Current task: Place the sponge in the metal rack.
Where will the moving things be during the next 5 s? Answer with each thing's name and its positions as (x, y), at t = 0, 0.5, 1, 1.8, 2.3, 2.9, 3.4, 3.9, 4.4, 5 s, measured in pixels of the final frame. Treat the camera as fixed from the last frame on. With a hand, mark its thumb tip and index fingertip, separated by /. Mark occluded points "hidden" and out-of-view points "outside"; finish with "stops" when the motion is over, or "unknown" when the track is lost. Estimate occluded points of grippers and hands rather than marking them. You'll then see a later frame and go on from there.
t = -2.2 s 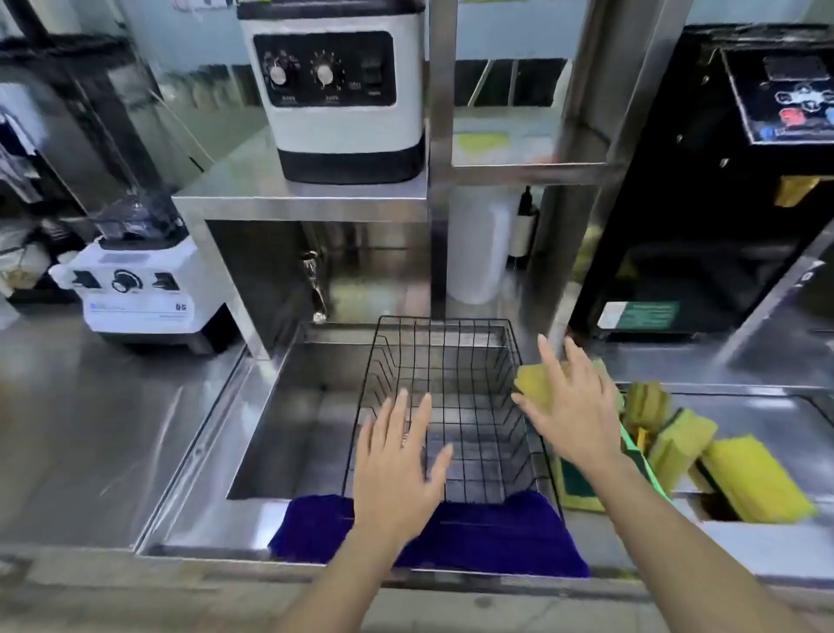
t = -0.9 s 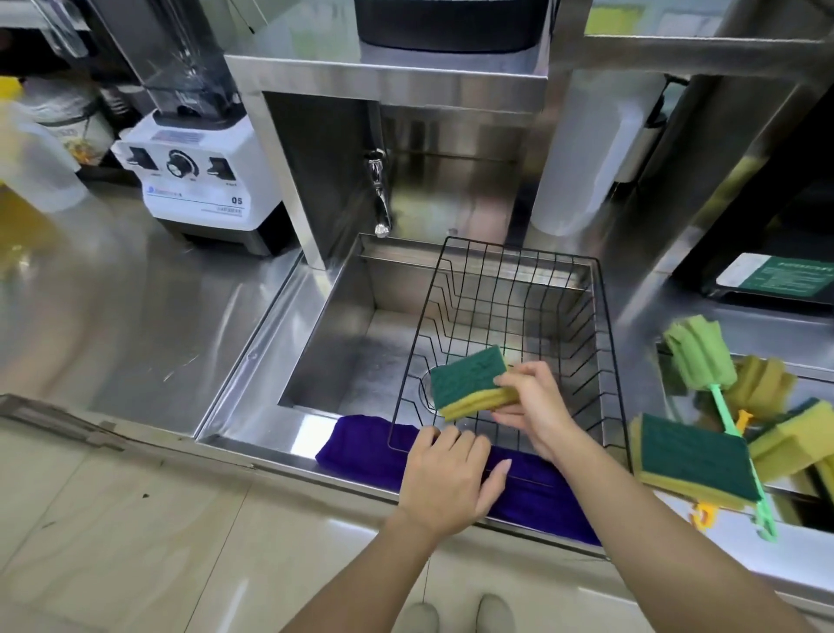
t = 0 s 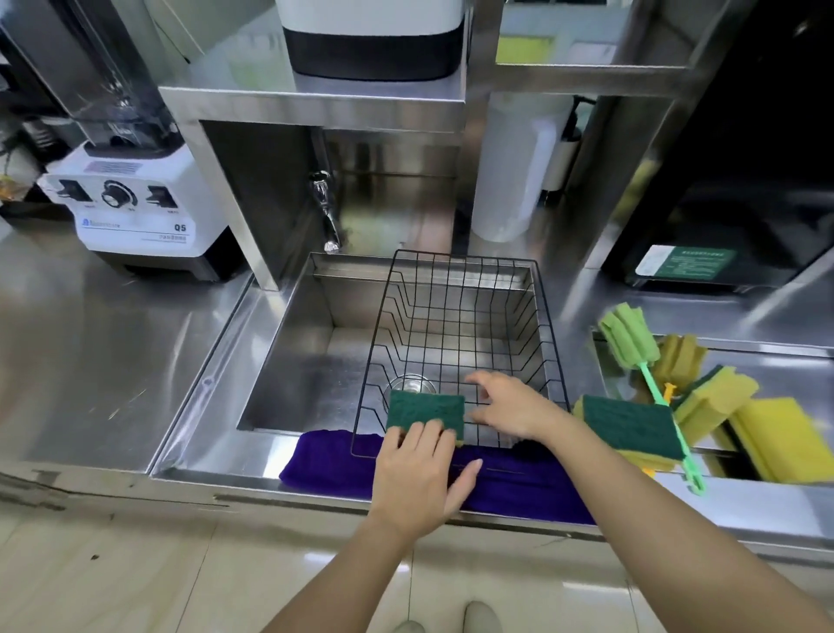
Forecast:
green and yellow sponge: (629, 431) (631, 432) (623, 375) (425, 362) (428, 369) stops
green and yellow sponge: (713, 403) (713, 403) (713, 403) (713, 403) (713, 403) (713, 403) (713, 403) (744, 380) (561, 288) (447, 308)
left hand: (473, 450)/(446, 441) (527, 466)/(503, 455) (513, 468)/(495, 452) (447, 445)/(432, 446) (446, 446)/(431, 450) (492, 470)/(472, 458) (559, 477)/(533, 466) (558, 477)/(536, 466) (465, 446)/(448, 437) (459, 450)/(447, 442)
right hand: (463, 411)/(460, 373) (605, 440)/(607, 367) (622, 399)/(629, 341) (433, 389)/(426, 337) (429, 382)/(421, 350) (517, 365)/(520, 334) (702, 384)/(743, 348) (739, 380)/(780, 355) (559, 292)/(601, 263) (454, 307)/(484, 292)

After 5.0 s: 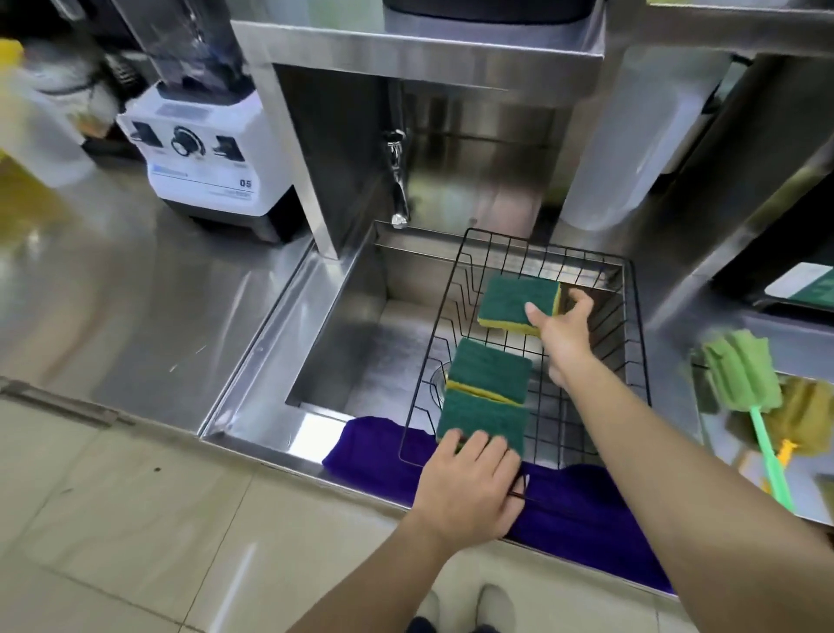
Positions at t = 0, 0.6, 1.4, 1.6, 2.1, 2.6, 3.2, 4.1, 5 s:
green and yellow sponge: (519, 304) (496, 327) stops
green and yellow sponge: outside outside outside outside outside outside (594, 298) (546, 276) (526, 280)
left hand: (516, 473)/(502, 461) (516, 469)/(501, 464) (635, 542)/(603, 495) (645, 540)/(607, 498) (644, 538)/(610, 503) (610, 527)/(594, 478) (536, 489)/(512, 466) (537, 479)/(513, 467) (534, 481)/(514, 471)
right hand: (528, 305)/(564, 291) (502, 331)/(524, 315) (795, 421)/(817, 396) outside outside outside (587, 326)/(623, 286) (546, 305)/(566, 272) (529, 309)/(557, 275)

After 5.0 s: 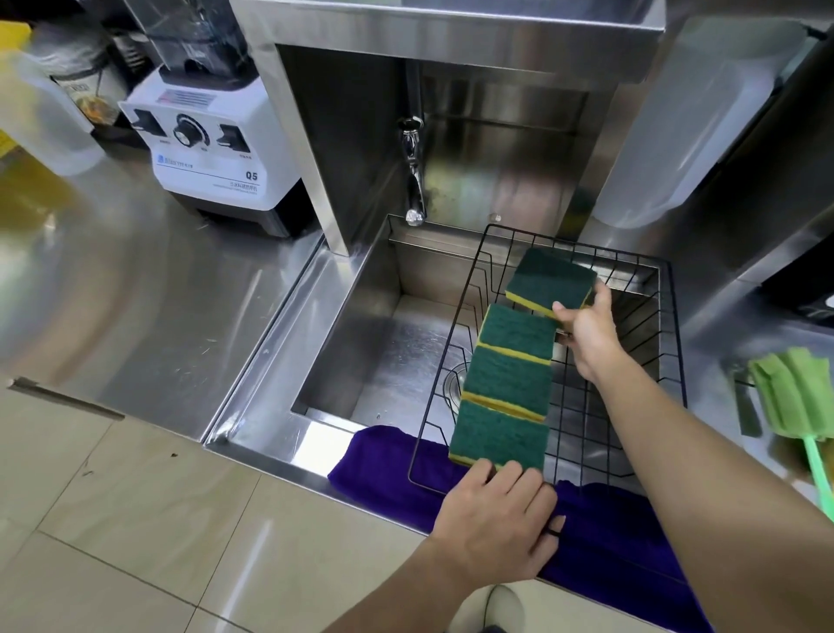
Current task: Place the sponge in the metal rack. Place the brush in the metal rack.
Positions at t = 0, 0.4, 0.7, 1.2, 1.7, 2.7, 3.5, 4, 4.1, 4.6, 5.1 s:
green and yellow sponge: (551, 283) (530, 289) stops
green sponge brush: (809, 440) (809, 440) (809, 440) (809, 440) (800, 448) (599, 383) (568, 385) stops
orange-handled sponge brush: outside outside outside outside outside outside outside outside outside (826, 452) (628, 376)
left hand: (555, 509)/(533, 496) (552, 508)/(534, 497) (551, 506)/(531, 496) (549, 505)/(526, 495) (609, 546)/(575, 506) (560, 526)/(533, 491) (558, 523)/(531, 498) (639, 575)/(605, 523) (634, 573)/(603, 521) (617, 552)/(585, 513) (576, 523)/(549, 495)
right hand: (553, 314)/(584, 277) (540, 306)/(564, 292) (537, 309)/(553, 306) (633, 313)/(616, 312) (799, 475)/outside (590, 392)/(605, 367) (580, 413)/(576, 396) outside (833, 517)/outside (787, 476)/(798, 489) (608, 403)/(628, 376)

